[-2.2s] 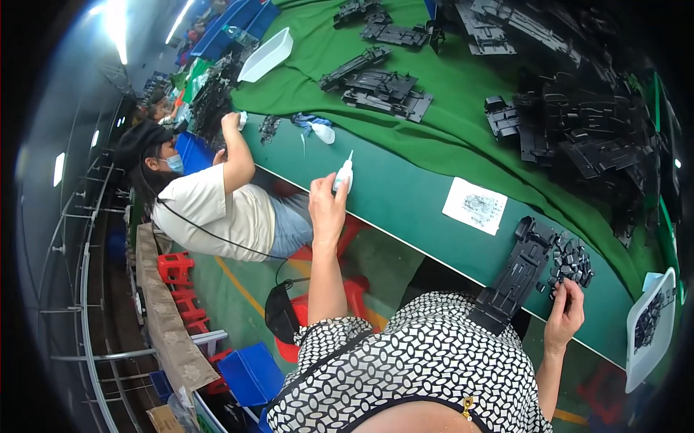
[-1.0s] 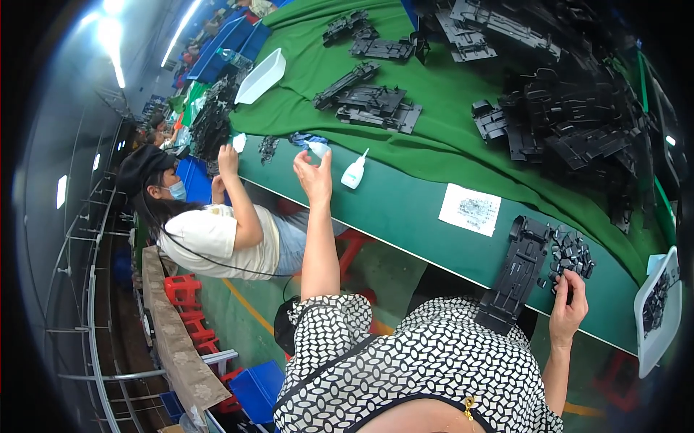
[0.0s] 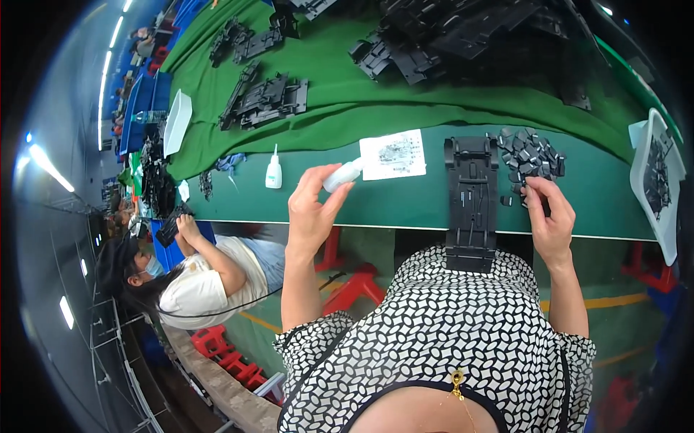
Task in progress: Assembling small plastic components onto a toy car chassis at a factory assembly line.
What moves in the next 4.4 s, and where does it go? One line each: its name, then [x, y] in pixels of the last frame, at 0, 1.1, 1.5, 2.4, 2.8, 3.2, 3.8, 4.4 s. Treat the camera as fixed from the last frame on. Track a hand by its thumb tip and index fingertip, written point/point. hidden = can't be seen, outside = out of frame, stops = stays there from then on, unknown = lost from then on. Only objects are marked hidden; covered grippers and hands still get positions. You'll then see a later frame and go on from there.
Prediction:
round translucent squeeze bottle: [343, 175] [354, 173] [354, 172] [305, 161] [302, 163] stops
black toy car chassis: [472, 204] [472, 204] [472, 204] [472, 204] [472, 204] [472, 204] [467, 202] [413, 228]
left hand: [346, 187]/[336, 168] [353, 182]/[347, 165] [354, 180]/[347, 163] [315, 166]/[306, 155] [314, 166]/[298, 164] [382, 209]/[378, 205] [461, 207]/[444, 201] [389, 204]/[420, 187]

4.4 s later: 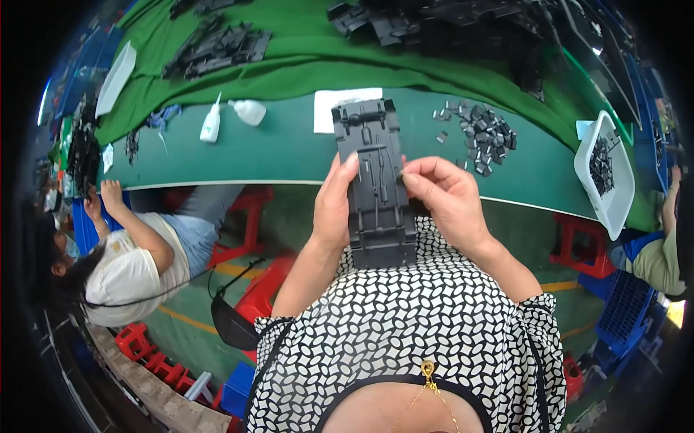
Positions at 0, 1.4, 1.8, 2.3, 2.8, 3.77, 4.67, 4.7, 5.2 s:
black toy car chassis: [374, 182] [305, 166] [307, 166] [305, 168] [309, 168] [303, 166] [282, 164] [281, 164] [282, 154]
small black plastic tab: [402, 173] [381, 148] [390, 138] [356, 111] [359, 114] [357, 105] [374, 96] [374, 97] [379, 171]
left hand: [349, 156]/[381, 144] [263, 180]/[330, 147] [263, 183]/[331, 149] [271, 184]/[341, 151] [274, 183]/[341, 151] [265, 181]/[330, 145] [230, 189]/[287, 133] [230, 190]/[287, 133] [230, 185]/[294, 124]
right hand: [412, 177]/[404, 173] [396, 146]/[386, 144] [401, 135]/[394, 134] [365, 111]/[366, 106] [368, 111]/[373, 108] [370, 104]/[373, 103] [383, 90]/[390, 98] [385, 93]/[390, 100] [408, 174]/[390, 163]

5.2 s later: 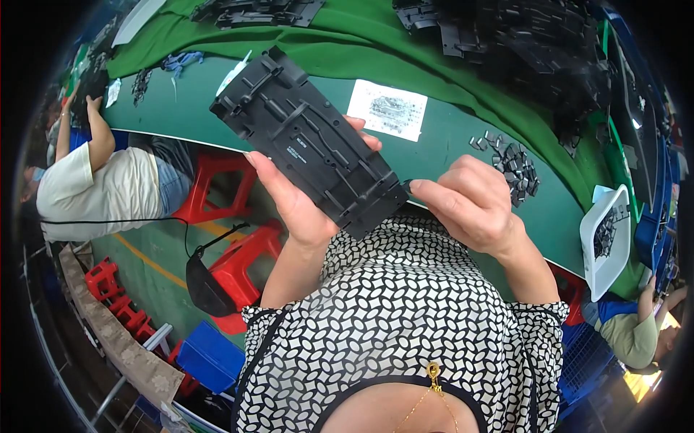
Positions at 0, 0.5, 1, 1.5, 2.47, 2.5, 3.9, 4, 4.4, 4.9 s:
black toy car chassis: [311, 143] [314, 139] [318, 138] [301, 155] [322, 207] [319, 206] [328, 161] [328, 161] [315, 163] [313, 162]
small black plastic tab: hidden hidden hidden hidden hidden hidden [441, 149] [440, 141] [411, 118] [399, 114]
left hand: [239, 159]/[330, 110] [245, 162]/[343, 111] [249, 169]/[345, 107] [234, 219]/[327, 117] [262, 279]/[375, 175] [257, 271]/[371, 168] [280, 195]/[344, 135] [279, 196]/[343, 137] [272, 196]/[340, 140] [269, 199]/[339, 140]
right hand: [434, 196]/[423, 184] [435, 211]/[424, 195] [437, 215]/[425, 200] [442, 199]/[439, 184] [411, 207]/[412, 219] [412, 206]/[411, 219] [451, 152]/[443, 141] [442, 148]/[438, 137] [423, 124]/[420, 112] [422, 126]/[415, 117]

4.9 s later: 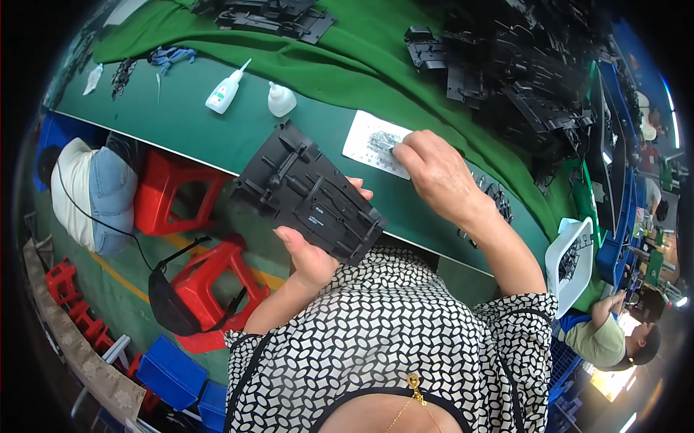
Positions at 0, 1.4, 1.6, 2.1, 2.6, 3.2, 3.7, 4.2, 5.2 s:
black toy car chassis: [311, 195] [324, 153] [341, 152] [368, 148] [382, 147] [330, 136] [337, 144] [345, 143] outside
small black plastic tab: [393, 149] [429, 195] [389, 243] [382, 245] [382, 247] [383, 241] [383, 239] [379, 234] hidden
left hand: [264, 231]/[336, 173] [263, 143]/[345, 120] [288, 135]/[368, 125] [328, 136]/[393, 134] [350, 137]/[404, 141] [294, 184]/[355, 115] [312, 195]/[357, 120] [303, 175]/[367, 128] [332, 32]/[345, 9]
right hand: [413, 163]/[408, 154] [444, 196]/[441, 188] [412, 250]/[408, 244] [409, 255]/[402, 243] [410, 261]/[401, 248] [414, 235]/[414, 226] [391, 234]/[386, 247] [389, 232]/[384, 246] [440, 225]/[429, 236]

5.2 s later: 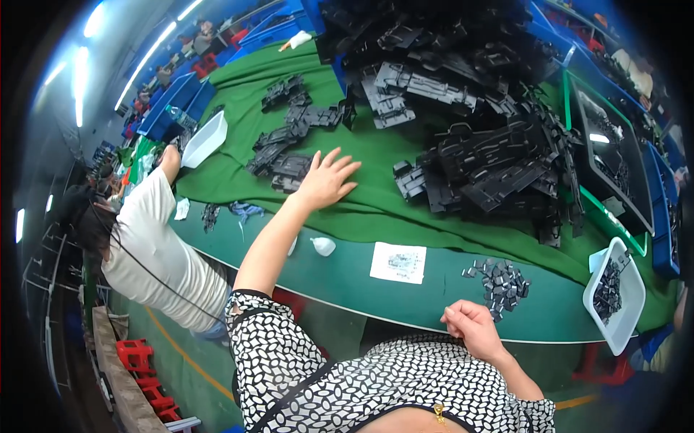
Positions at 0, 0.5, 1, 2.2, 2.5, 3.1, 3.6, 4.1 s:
black toy car chassis: [317, 116] [316, 119] [286, 120] hidden hidden hidden hidden hidden
black toy car chassis: hidden hidden hidden [509, 266] [509, 293] [379, 288] [365, 302] [361, 301]
small black plastic tab: hidden hidden hidden hidden hidden hidden [475, 312] [446, 287]
left hand: [352, 184]/[355, 162] [320, 151]/[327, 143] [303, 139]/[301, 138] [476, 250]/[484, 234] [433, 267]/[424, 268] [339, 295]/[379, 244] [344, 314]/[372, 274] [359, 319]/[381, 280]
right hand: [450, 311]/[446, 322] [458, 301]/[453, 311] [468, 288]/[464, 296] [542, 286]/[533, 267] [557, 287]/[542, 268] [476, 327]/[478, 313] [482, 317]/[483, 310] [457, 291]/[452, 285]

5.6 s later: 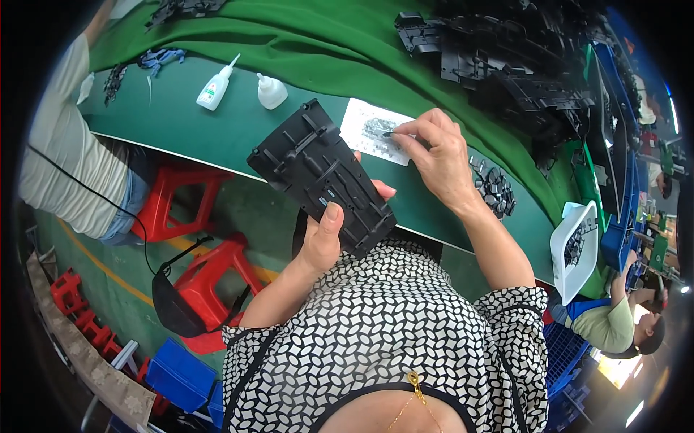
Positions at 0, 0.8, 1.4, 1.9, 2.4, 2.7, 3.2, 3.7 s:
black toy car chassis: [323, 178] [324, 178] [326, 168] [325, 163] [328, 162] [325, 163] [340, 207] [312, 184]
small black plastic tab: [388, 134] [400, 140] [432, 174] [414, 218] [408, 223] [404, 223] [422, 218] hidden
left hand: [336, 203]/[354, 156] [310, 211]/[345, 148] [256, 169]/[354, 136] [247, 194]/[367, 141] [256, 207]/[372, 143] [257, 227]/[372, 152] [263, 291]/[407, 190] [252, 229]/[345, 159]
right hand: [402, 141]/[404, 134] [418, 150]/[415, 142] [444, 183]/[445, 175] [438, 235]/[437, 224] [429, 238]/[430, 232] [432, 233]/[428, 224] [418, 229]/[415, 244] [478, 194]/[479, 188]

